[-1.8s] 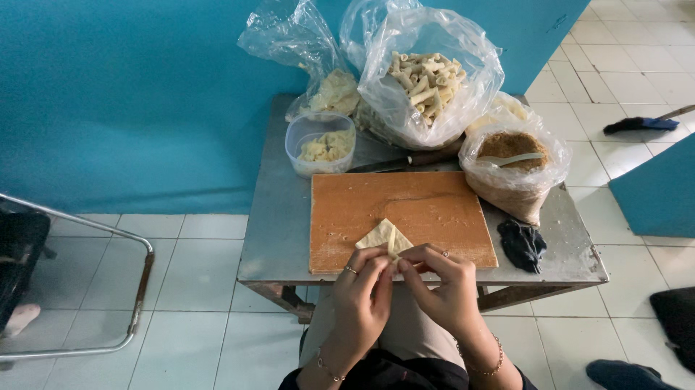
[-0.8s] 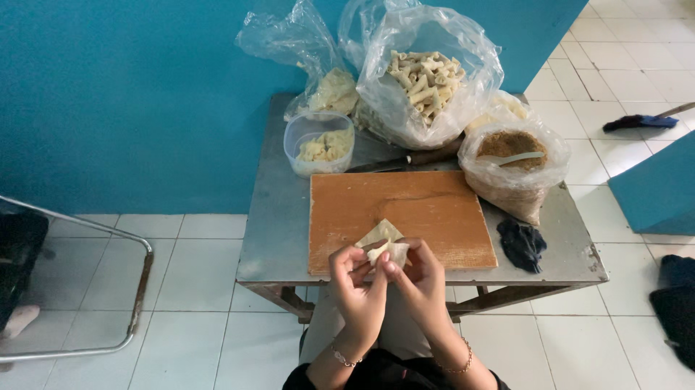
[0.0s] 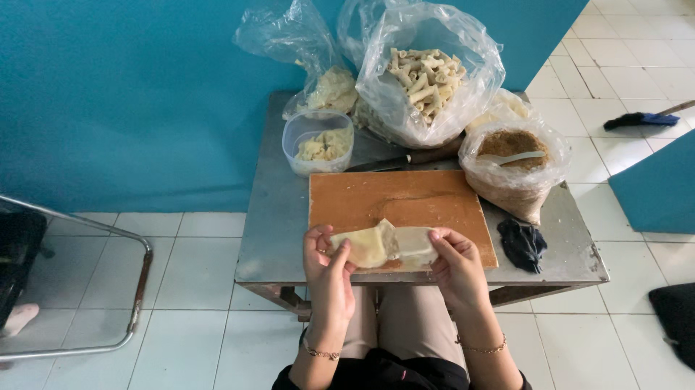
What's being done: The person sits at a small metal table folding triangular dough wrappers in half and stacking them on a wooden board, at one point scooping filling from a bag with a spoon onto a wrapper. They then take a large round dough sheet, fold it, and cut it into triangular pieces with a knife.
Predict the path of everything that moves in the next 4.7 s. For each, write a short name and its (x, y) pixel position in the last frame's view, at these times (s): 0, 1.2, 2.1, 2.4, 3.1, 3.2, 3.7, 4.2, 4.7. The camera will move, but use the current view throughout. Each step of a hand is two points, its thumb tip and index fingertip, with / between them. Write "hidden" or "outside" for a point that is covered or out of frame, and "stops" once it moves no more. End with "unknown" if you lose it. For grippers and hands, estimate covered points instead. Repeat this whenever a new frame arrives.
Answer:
triangular dough wrapper: (414, 246) (483, 189) (441, 222) stops
triangular dough wrapper: (361, 247) (354, 248) (382, 241) (383, 243) (387, 248) (385, 250) (380, 255) stops
triangular dough wrapper: (358, 247) (353, 248) (380, 240) (382, 243) (385, 247) (383, 250) (373, 253) (378, 257) (378, 258)
left hand: (346, 242)/(330, 228) (346, 240)/(332, 229) (381, 260)/(362, 230) (383, 264)/(360, 227) (383, 266)/(364, 236) (377, 267)/(361, 232) (376, 260)/(363, 235) (382, 266)/(375, 243) (384, 256)/(371, 248)
right hand: (438, 235)/(431, 236) (487, 188)/(488, 194) (389, 259)/(393, 245) (392, 263)/(393, 247) (396, 258)/(393, 252) (394, 258)/(391, 255) (393, 254)/(390, 252) (387, 261)/(386, 250) (394, 253)/(393, 249)

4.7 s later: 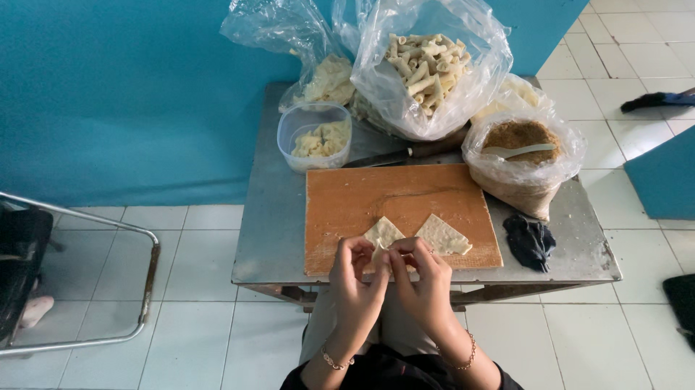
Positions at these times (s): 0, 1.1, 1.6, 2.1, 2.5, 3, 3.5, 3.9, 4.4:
triangular dough wrapper: (383, 257) (403, 238) (436, 202) (407, 195) (410, 197) (394, 191) (404, 202) (397, 202) (397, 202)
triangular dough wrapper: (379, 257) (358, 248) (346, 228) (362, 207) (354, 208) (362, 206) (357, 212) stops
left hand: (384, 255)/(371, 246) (335, 245)/(334, 242) (347, 232)/(325, 218) (355, 202)/(351, 200) (343, 206)/(339, 199) (357, 197)/(354, 195) (347, 205)/(337, 199) (358, 219)/(348, 209) (350, 227)/(344, 221)
right hand: (395, 251)/(394, 248) (434, 233)/(423, 237) (458, 187)/(450, 191) (409, 213)/(406, 204) (428, 194)/(434, 186) (409, 187)/(410, 179) (418, 191)/(422, 174) (353, 149)/(339, 132) (345, 144)/(333, 126)

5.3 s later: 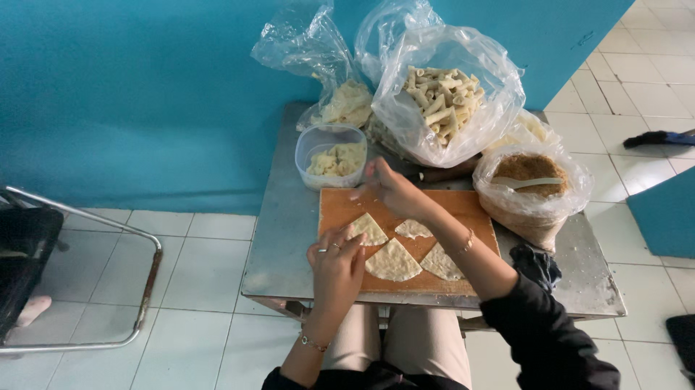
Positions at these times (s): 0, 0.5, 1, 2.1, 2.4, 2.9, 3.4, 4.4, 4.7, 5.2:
left hand: (362, 250)/(363, 236) (365, 257)/(369, 236) (344, 246)/(346, 228) (351, 245)/(353, 234) (351, 244)/(354, 235) (354, 244)/(355, 233) (356, 247)/(355, 235) (383, 278)/(386, 264) (396, 285)/(398, 270) (394, 287)/(399, 273)
right hand: (375, 186)/(364, 169) (391, 244)/(371, 218) (385, 242)/(364, 216) (394, 236)/(369, 215) (400, 237)/(380, 218) (368, 178)/(354, 164) (312, 174)/(302, 162) (426, 244)/(414, 222) (425, 272)/(403, 240) (411, 280)/(394, 253)

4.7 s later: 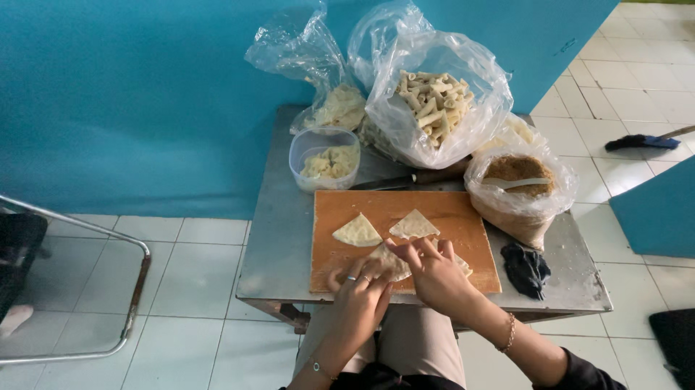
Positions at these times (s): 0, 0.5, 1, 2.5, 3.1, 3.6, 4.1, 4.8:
left hand: (390, 286)/(392, 271) (388, 288)/(393, 274) (390, 287)/(395, 273) (431, 303)/(432, 277) (438, 302)/(438, 271) (435, 297)/(438, 273) stops
right hand: (418, 273)/(396, 241) (405, 281)/(388, 254) (421, 265)/(404, 249) (476, 270)/(472, 244) (467, 273)/(449, 239) (471, 279)/(448, 250) (482, 273)/(463, 255) (482, 274)/(469, 240)

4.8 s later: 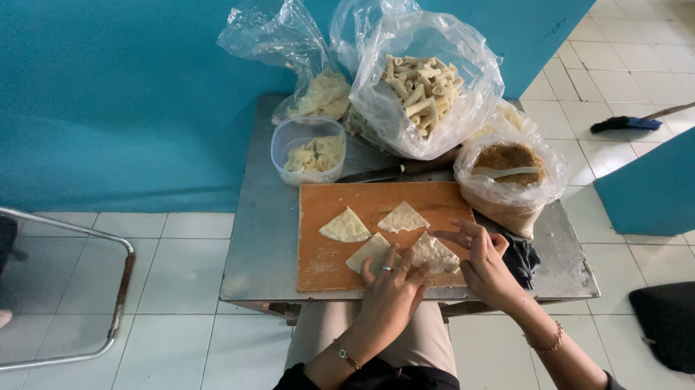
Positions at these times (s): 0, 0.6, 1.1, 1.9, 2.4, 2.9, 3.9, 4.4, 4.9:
white plastic spoon: (507, 171) (507, 171) (507, 171) (507, 171) (507, 171) (507, 171) (495, 165) (508, 175) (525, 167)
left hand: (424, 287)/(428, 264) (425, 288)/(431, 267) (413, 263)/(411, 240) (405, 251)/(404, 230) (400, 256)/(402, 234) (404, 250)/(401, 230) (358, 259)/(355, 252) (351, 266)/(338, 260) (359, 263)/(356, 260)
right hand: (472, 262)/(459, 229) (457, 268)/(450, 235) (430, 233)/(410, 206) (438, 229)/(409, 202) (433, 231)/(410, 205) (427, 246)/(410, 231) (513, 165)/(517, 165) (526, 175)/(527, 171) (564, 174)/(560, 181)

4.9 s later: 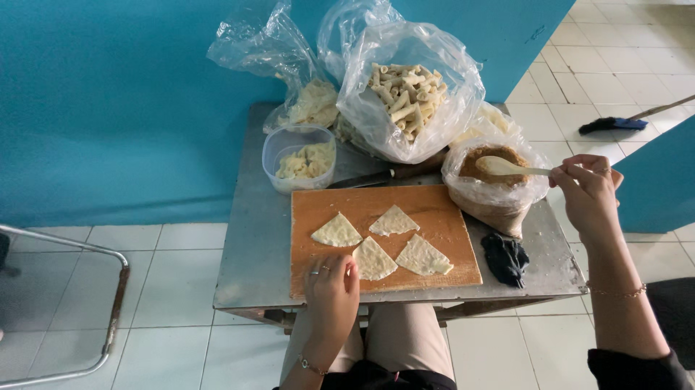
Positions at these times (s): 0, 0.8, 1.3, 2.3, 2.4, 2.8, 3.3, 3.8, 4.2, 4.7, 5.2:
white plastic spoon: (513, 168) (400, 253) (386, 261) (498, 179) stops
left hand: (353, 267)/(350, 265) (349, 261)/(347, 247) (351, 262)/(346, 247) (356, 264)/(350, 249) (357, 265)/(353, 249) (360, 262)/(360, 250) (356, 260)/(356, 247) (366, 266)/(365, 249) (367, 281)/(372, 247) (355, 276)/(364, 264) (364, 271)/(361, 266)
right hand: (550, 174)/(548, 181) (434, 253)/(433, 253) (435, 280)/(423, 279) (531, 198)/(547, 200) (495, 206)/(524, 194) (387, 295)/(390, 282) (391, 301)/(393, 279) (383, 286)/(390, 266) (379, 282)/(379, 260) (374, 295)/(380, 266) (382, 277)/(376, 269)

